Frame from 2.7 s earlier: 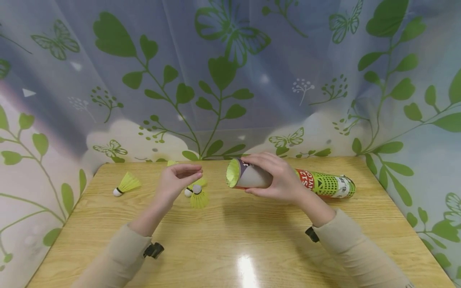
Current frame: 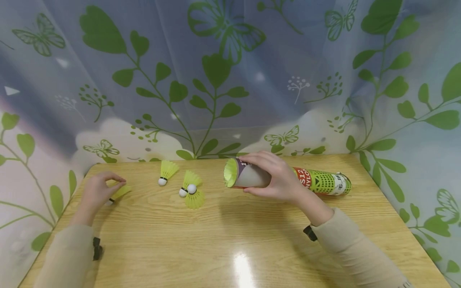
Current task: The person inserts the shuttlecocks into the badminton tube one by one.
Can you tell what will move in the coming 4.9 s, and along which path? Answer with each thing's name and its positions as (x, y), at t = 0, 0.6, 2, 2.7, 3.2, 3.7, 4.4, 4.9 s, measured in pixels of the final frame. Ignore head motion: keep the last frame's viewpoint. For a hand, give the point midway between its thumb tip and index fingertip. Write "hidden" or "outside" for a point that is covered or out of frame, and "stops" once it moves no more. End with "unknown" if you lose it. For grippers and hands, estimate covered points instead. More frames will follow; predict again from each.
yellow shuttlecock: (120, 192) (123, 194) (187, 160) (218, 161) (226, 165) (229, 171) (230, 170) hidden
left hand: (132, 180) (133, 177) (181, 146) (209, 146) (216, 155) (224, 168) (233, 173) (230, 176)

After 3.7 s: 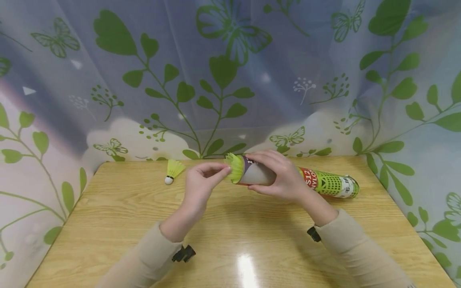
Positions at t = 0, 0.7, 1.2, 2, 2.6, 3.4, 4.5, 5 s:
left hand: (230, 167) (238, 172) (236, 175) (203, 179) (183, 172) (174, 160) (176, 164) (171, 165)

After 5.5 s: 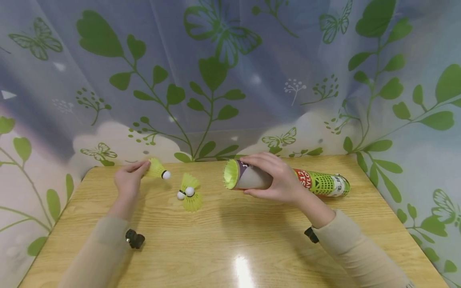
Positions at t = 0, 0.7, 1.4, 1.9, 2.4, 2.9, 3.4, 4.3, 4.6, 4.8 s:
yellow shuttlecock: (158, 170) (179, 164) (211, 169) (225, 172) (229, 174) (230, 171) hidden hidden hidden hidden
left hand: (154, 160) (171, 156) (200, 160) (215, 169) (224, 174) (233, 177) (234, 177) (208, 164) (194, 162) (191, 165)

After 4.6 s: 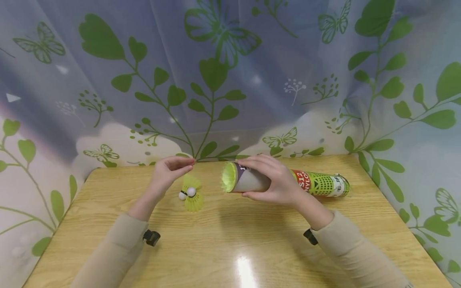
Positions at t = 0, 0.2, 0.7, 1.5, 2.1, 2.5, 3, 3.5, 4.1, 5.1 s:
yellow shuttlecock: (188, 185) (188, 185) (188, 185) (187, 185) (183, 186) (187, 186) (189, 174) (194, 168) (210, 171) (228, 178)
left hand: (195, 163) (191, 165) (188, 169) (188, 174) (181, 176) (183, 176) (183, 167) (185, 164) (198, 168) (224, 178)

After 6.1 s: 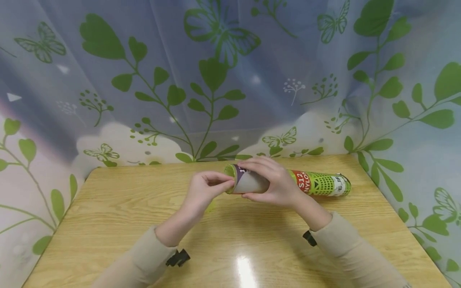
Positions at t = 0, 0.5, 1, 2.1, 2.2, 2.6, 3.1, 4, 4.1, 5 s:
yellow shuttlecock: (210, 206) (210, 206) (210, 206) (207, 200) (207, 199) (204, 196) (204, 193) (208, 189) (211, 187) (224, 181)
left hand: (234, 180) (217, 180) (194, 187) (204, 199) (204, 198) (201, 195) (200, 194) (204, 181) (206, 179) (221, 170)

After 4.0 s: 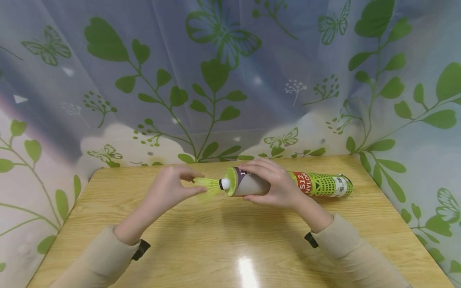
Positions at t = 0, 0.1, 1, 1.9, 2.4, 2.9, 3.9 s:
yellow shuttlecock: (210, 186) (213, 184) (226, 179) (228, 176) (230, 179) (232, 178) hidden
left hand: (206, 181) (208, 179) (222, 170) (220, 172) (226, 175) (234, 176) (210, 182)
right hand: (242, 181) (242, 181) (243, 180) (243, 179) (243, 180) (242, 180) (232, 182)

